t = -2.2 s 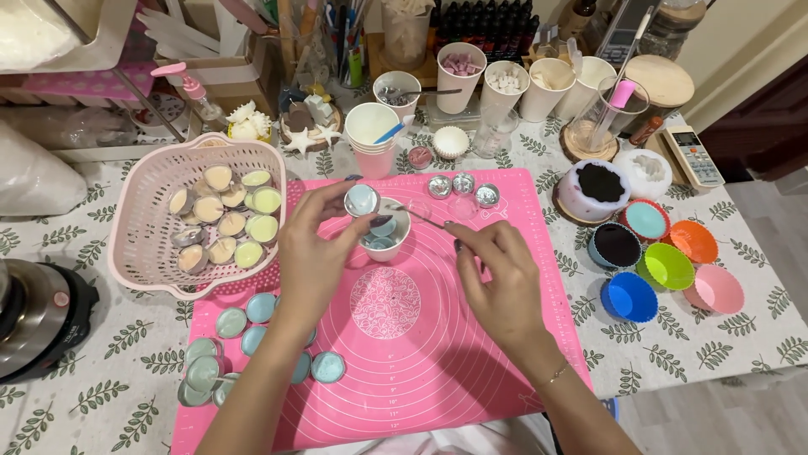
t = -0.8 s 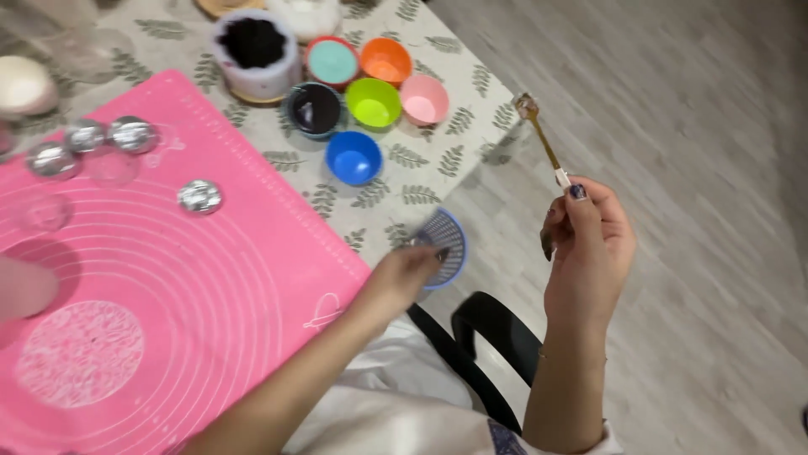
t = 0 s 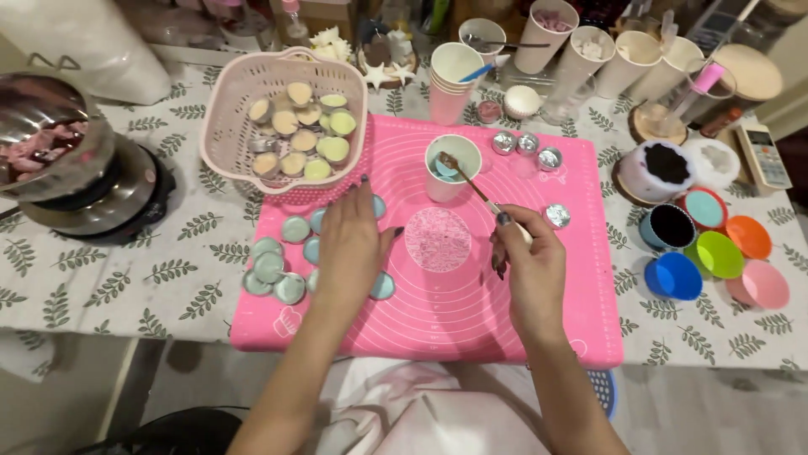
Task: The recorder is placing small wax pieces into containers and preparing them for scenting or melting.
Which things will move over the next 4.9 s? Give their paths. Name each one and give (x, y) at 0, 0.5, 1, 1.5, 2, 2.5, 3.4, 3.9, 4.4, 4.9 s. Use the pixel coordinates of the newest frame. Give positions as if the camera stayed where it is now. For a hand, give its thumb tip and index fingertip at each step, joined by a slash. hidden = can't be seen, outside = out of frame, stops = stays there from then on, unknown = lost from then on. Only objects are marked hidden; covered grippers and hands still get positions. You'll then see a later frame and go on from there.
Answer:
small gold spoon with white handle: (482, 196) (489, 215) (511, 232) (495, 231) (474, 228) (489, 224) (511, 236) (515, 233) (510, 224) (499, 222)
foil tealight cup with blue wax: (376, 206) (431, 247) (474, 233) (473, 231) (466, 229) (469, 228) (480, 220) (479, 219) (471, 210) (457, 210)
left hand: (394, 232)/(364, 182) (444, 263)/(421, 215) (481, 255)/(460, 206) (481, 252)/(462, 216) (477, 248)/(458, 216) (475, 247)/(457, 210) (469, 222)/(471, 210) (466, 219)/(470, 208) (451, 213)/(464, 210) (434, 208)/(457, 215)
right hand: (507, 222)/(496, 214) (523, 238)/(509, 227) (531, 241)/(529, 214) (507, 234)/(518, 235) (481, 223)/(490, 219) (508, 222)/(513, 224) (529, 248)/(525, 245) (535, 243)/(528, 237) (533, 235)/(526, 233) (521, 229)/(513, 229)

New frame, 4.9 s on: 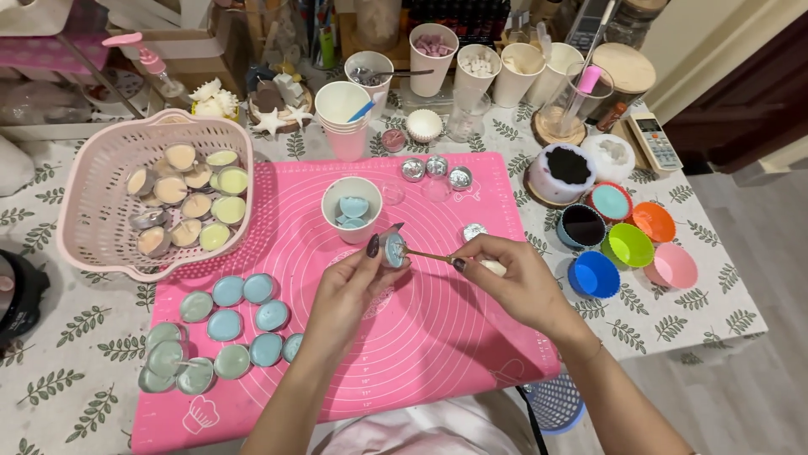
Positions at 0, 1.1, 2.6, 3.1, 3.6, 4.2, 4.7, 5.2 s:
small gold spoon with white handle: (438, 258) (423, 209) (390, 205) (406, 207) (395, 209) (470, 208) (473, 218) (471, 224)
foil tealight cup with blue wax: (394, 250) (388, 268) (377, 289) (377, 289) (377, 289) (387, 291) (402, 299) (414, 280)
left hand: (371, 249)/(398, 251) (367, 265)/(395, 268) (329, 183)/(323, 179) (325, 183)/(321, 169) (332, 203)/(329, 192) (384, 305)/(388, 267) (416, 331)/(384, 265) (431, 291)/(396, 231)
right hand: (460, 265)/(453, 264) (451, 225)/(437, 220) (413, 231)/(404, 210) (428, 223)/(418, 210) (416, 222)/(407, 208) (491, 230)/(484, 216) (495, 239)/(488, 226) (492, 248)/(484, 233)

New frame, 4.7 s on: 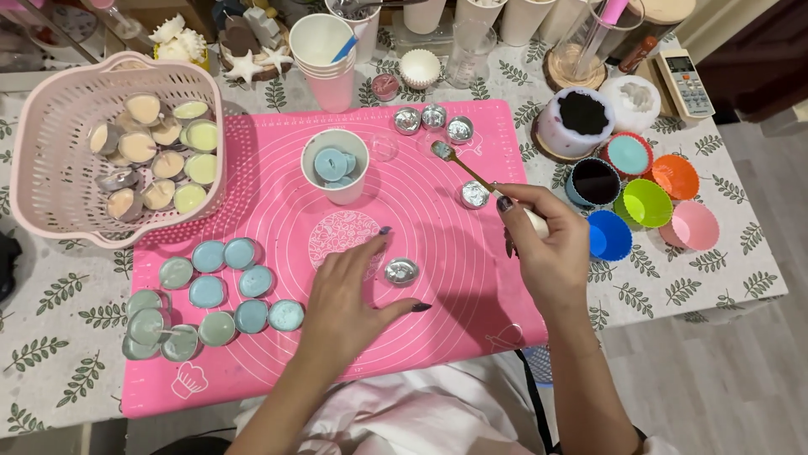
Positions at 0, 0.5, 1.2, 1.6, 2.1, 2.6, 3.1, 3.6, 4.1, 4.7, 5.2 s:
small gold spoon with white handle: (482, 182) (480, 189) (576, 190) (584, 192) (587, 192) (601, 196) (567, 181) (462, 177) (487, 205) (420, 255) (391, 254)
foil tealight cup with blue wax: (401, 272) (415, 253) (435, 156) (476, 153) (471, 151) (478, 146) stops
foil tealight cup with blue wax: (241, 254) (241, 254) (241, 254) (241, 254) (241, 254) (241, 254) (241, 254) (233, 263) (323, 260) (399, 256) (395, 255)
empty foil tealight cup: (475, 195) (475, 195) (475, 195) (475, 195) (475, 195) (475, 195) (457, 170) (464, 167) stops
left hand: (416, 305)/(382, 235) (433, 264)/(393, 198) (442, 168)/(423, 95) (456, 151)/(481, 120) (475, 174)/(485, 103) (482, 187)/(482, 122) (459, 190)/(457, 136) (260, 285)/(211, 249) (338, 271)/(288, 221) (410, 274)/(372, 221) (405, 267)/(372, 216)
right hand: (508, 207)/(500, 191) (503, 217)/(495, 199) (591, 216)/(590, 202) (600, 222)/(596, 206) (602, 221)/(598, 205) (617, 228)/(615, 209) (583, 215)/(580, 198) (485, 202)/(481, 185) (511, 231)/(504, 212) (436, 261)/(436, 254) (403, 258)/(409, 253)

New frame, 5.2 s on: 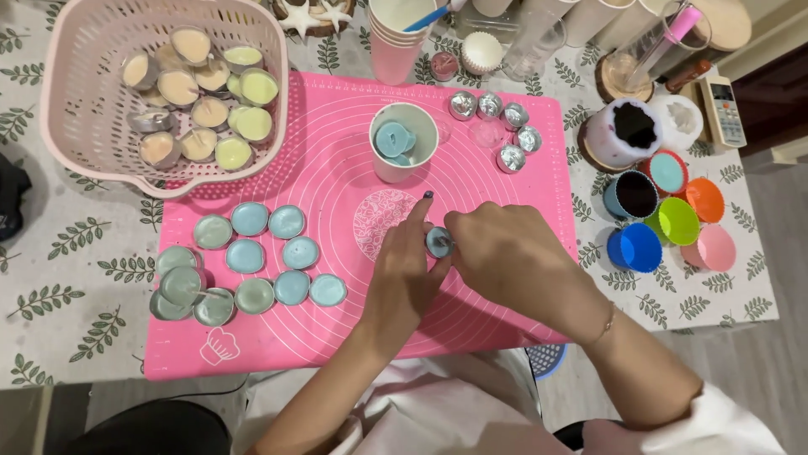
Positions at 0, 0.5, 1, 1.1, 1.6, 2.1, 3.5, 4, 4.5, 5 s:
small gold spoon with white handle: (447, 241) (469, 241) (474, 247) (473, 248) (465, 235) (455, 162) (444, 119) (450, 120) (452, 124) (465, 143)
foil tealight cup with blue wax: (438, 241) (445, 243) (432, 228) (428, 230) (411, 222) (384, 150) (374, 103) (380, 101) (381, 104) (358, 101)
left hand: (449, 255)/(427, 198) (456, 257)/(420, 192) (428, 234)/(430, 211) (421, 231)/(429, 209) (410, 220)/(419, 201) (379, 148)/(393, 129) (371, 96)/(383, 81) (373, 90)/(390, 75) (379, 96)/(396, 74) (353, 94)/(375, 73)
right hand: (459, 247)/(466, 243) (488, 239)/(495, 240) (497, 263)/(495, 254) (499, 263)/(498, 255) (492, 247)/(483, 243) (481, 172)/(469, 170) (468, 124)/(457, 127) (472, 127)/(460, 129) (475, 129)/(466, 133) (487, 161)/(478, 148)

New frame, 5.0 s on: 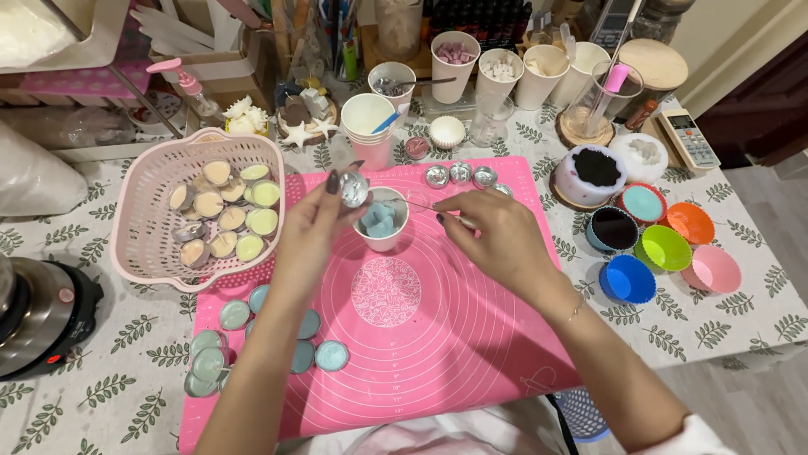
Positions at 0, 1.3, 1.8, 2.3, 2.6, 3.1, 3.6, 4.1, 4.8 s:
small gold spoon with white handle: (429, 209) (424, 229) (466, 227) (469, 221) (450, 210) (443, 217) (452, 219) (470, 275) (431, 275)
foil tealight cup with blue wax: (352, 190) (384, 181) hidden hidden hidden hidden hidden hidden hidden
foil tealight cup with blue wax: (306, 290) (306, 290) (306, 290) (306, 290) (306, 290) (310, 296) (408, 304) (426, 294) (424, 278)
left hand: (339, 188)/(357, 170) (355, 185)/(387, 163) (735, 440)/(735, 442) outside (358, 206)/(356, 194) (322, 296)/(285, 261) (419, 311)/(396, 262) (433, 311)/(410, 263) (437, 291)/(412, 256)
right hand: (448, 220)/(441, 211) (439, 238)/(431, 227) (482, 257)/(476, 245) (485, 255)/(481, 240) (474, 235)/(463, 224) (468, 239)/(456, 226) (473, 244)/(466, 220) (492, 286)/(481, 273) (455, 281)/(457, 279)

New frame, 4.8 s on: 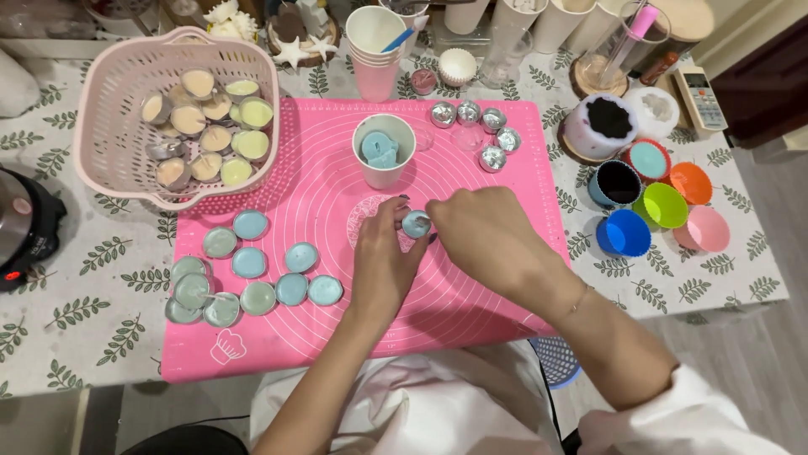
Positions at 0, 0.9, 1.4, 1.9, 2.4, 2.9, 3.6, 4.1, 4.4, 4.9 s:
small gold spoon with white handle: (425, 220) (441, 208) (429, 219) (436, 221) (443, 223) (439, 191) (410, 126) (419, 129) (426, 126) (416, 136)
foil tealight cup with blue wax: (415, 224) (417, 221) (421, 225) (419, 226) (421, 225) (404, 199) (378, 124) (375, 130) (380, 135) (372, 122)
left hand: (429, 238)/(404, 199) (429, 236)/(405, 201) (432, 240)/(410, 206) (435, 234)/(411, 214) (432, 236)/(415, 214) (419, 211)/(395, 178) (369, 146)/(371, 97) (367, 152)/(369, 109) (376, 157)/(375, 111) (366, 147)/(364, 100)
right hand: (451, 228)/(453, 226) (463, 207)/(459, 204) (445, 221)/(447, 208) (438, 226)/(444, 211) (465, 217)/(465, 216) (472, 186)/(464, 182) (445, 124)/(428, 124) (449, 136)/(437, 133) (461, 151)/(447, 132) (452, 157)/(439, 134)

